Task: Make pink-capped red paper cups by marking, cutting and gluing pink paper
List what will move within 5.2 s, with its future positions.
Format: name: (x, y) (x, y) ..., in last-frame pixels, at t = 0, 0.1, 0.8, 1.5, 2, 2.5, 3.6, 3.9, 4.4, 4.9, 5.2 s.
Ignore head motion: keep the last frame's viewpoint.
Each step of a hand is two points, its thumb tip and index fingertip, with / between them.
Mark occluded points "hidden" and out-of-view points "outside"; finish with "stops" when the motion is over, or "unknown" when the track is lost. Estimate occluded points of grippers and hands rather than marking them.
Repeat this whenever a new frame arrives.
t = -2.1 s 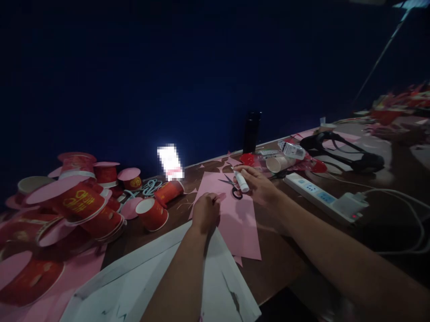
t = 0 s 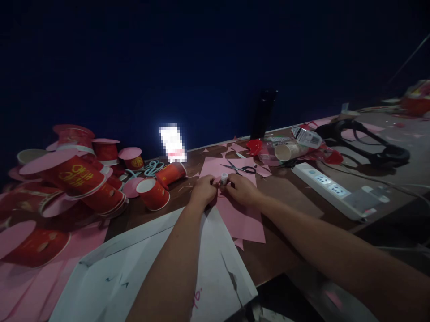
white glue tube: (224, 179) (224, 179) (234, 173) (224, 180) (235, 172) (223, 178) (247, 161) (262, 160) (263, 159) stops
right hand: (224, 186)/(225, 186) (224, 187)/(225, 187) (230, 179)/(231, 180) (223, 188)/(226, 188) (230, 176)/(231, 177) (222, 185)/(225, 185) (242, 164)/(244, 167) (262, 154)/(263, 159) (265, 154)/(265, 158) (262, 153)/(264, 157) (264, 157)/(265, 159)

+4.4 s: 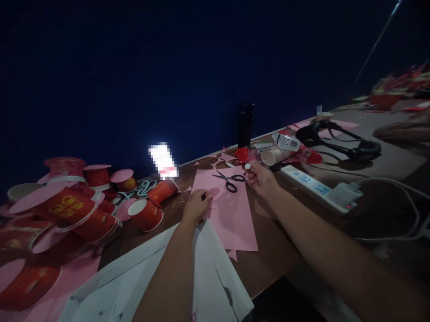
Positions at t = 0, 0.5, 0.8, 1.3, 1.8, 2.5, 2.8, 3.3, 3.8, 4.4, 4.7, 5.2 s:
pink paper circle: (212, 193) (213, 194) (212, 192) (213, 193) (218, 180) (218, 184) (218, 184) (219, 184) (218, 184) (218, 185) (222, 186) (224, 189)
left hand: (210, 196)/(210, 197) (211, 198)/(213, 198) (209, 194)/(211, 194) (210, 192)/(214, 189) (206, 188)/(203, 177) (218, 187)/(212, 194) (219, 189)/(214, 194) (220, 189)/(214, 195) (219, 189)/(214, 194) (218, 188)/(214, 193) (221, 191)/(218, 193) (221, 191)/(218, 187)
right hand: (249, 162)/(249, 166) (246, 161)/(249, 165) (250, 165)/(251, 166) (239, 164)/(239, 172) (224, 181)/(229, 187) (222, 184)/(228, 189) (223, 184)/(228, 189) (223, 185)/(229, 190) (223, 186)/(229, 190) (221, 189)/(225, 192) (222, 182)/(222, 178) (222, 181)/(222, 179)

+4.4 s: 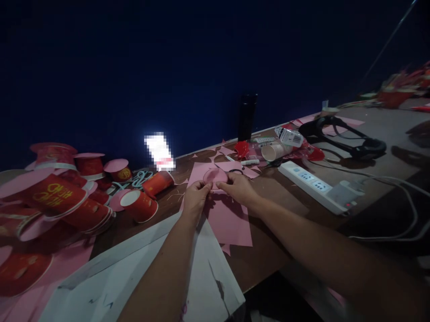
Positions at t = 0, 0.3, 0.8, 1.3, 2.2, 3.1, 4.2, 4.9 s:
pink paper circle: (216, 178) (219, 179) (221, 183) (216, 179) (216, 178) (215, 176) (197, 177) (197, 181)
left hand: (215, 182)/(211, 187) (218, 184)/(214, 186) (218, 185)/(215, 181) (214, 182)/(209, 175) (218, 183)/(215, 190) (217, 183)/(213, 189) (195, 183)/(197, 186) (190, 183)/(185, 176)
right hand: (218, 182)/(223, 185) (219, 176)/(219, 172) (220, 174)/(220, 173) (216, 174)/(216, 180) (218, 175)/(222, 185) (214, 180)/(216, 184) (246, 164)/(243, 162) (250, 164)/(246, 158)

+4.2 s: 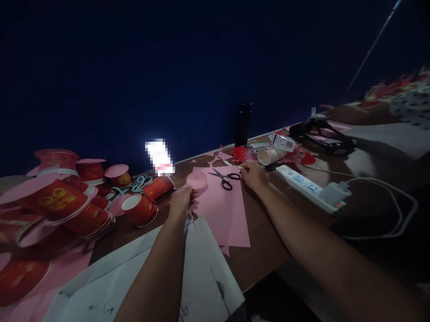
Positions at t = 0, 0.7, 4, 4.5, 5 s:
white glue tube: (245, 165) (245, 168) (219, 181) (226, 171) (207, 145)
red paper cup: (140, 210) (140, 210) (175, 206) (191, 186) (186, 186)
left hand: (194, 187)/(196, 190) (189, 187)/(184, 180) (184, 205)/(171, 192) (201, 186)/(183, 177) (195, 185)/(176, 177)
right hand: (242, 169)/(240, 166) (246, 168)/(243, 163) (219, 175)/(221, 185) (229, 166)/(224, 173) (208, 145)/(207, 146)

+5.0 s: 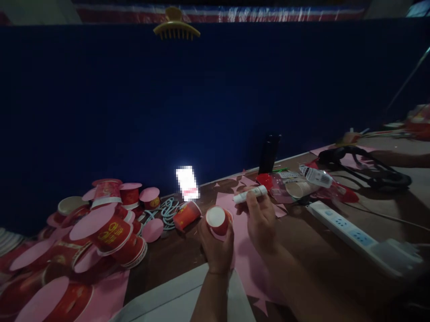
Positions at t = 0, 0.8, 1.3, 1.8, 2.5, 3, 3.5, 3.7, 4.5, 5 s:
white glue tube: (250, 194) (246, 211) (245, 210) (246, 208) (242, 207) (244, 206) (238, 208) (242, 209) (237, 208) (245, 208)
red paper cup: (218, 222) (220, 220) (221, 220) (224, 221) (228, 222) stops
right hand: (250, 194)/(246, 191) (241, 215)/(241, 201) (239, 214)/(239, 200) (239, 212)/(240, 199) (237, 211)/(239, 197) (239, 210)/(240, 196) (233, 213)/(232, 206) (237, 212)/(237, 201) (235, 214)/(233, 199) (239, 214)/(237, 200)

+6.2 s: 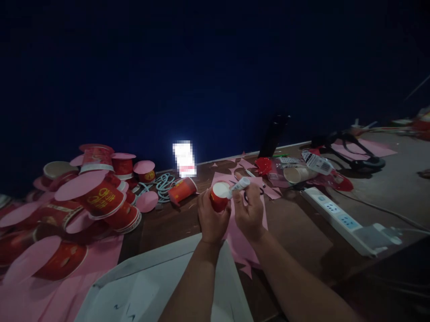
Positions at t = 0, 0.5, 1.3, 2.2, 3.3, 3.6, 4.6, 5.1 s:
red paper cup: (220, 196) (219, 196) (224, 197) (227, 201) (227, 202) (228, 202) (226, 200) (225, 199)
left hand: (227, 202)/(215, 188) (226, 202)/(215, 188) (229, 203)/(218, 189) (232, 207)/(225, 189) (231, 207)/(225, 190) (233, 208)/(226, 189) (232, 205)/(224, 189) (231, 205)/(220, 189)
right hand: (237, 191)/(236, 178) (237, 191)/(236, 177) (244, 185)/(241, 177) (237, 187)/(234, 179) (234, 190)/(232, 179) (236, 188)/(235, 177) (236, 188)/(233, 180) (234, 190)/(232, 185)

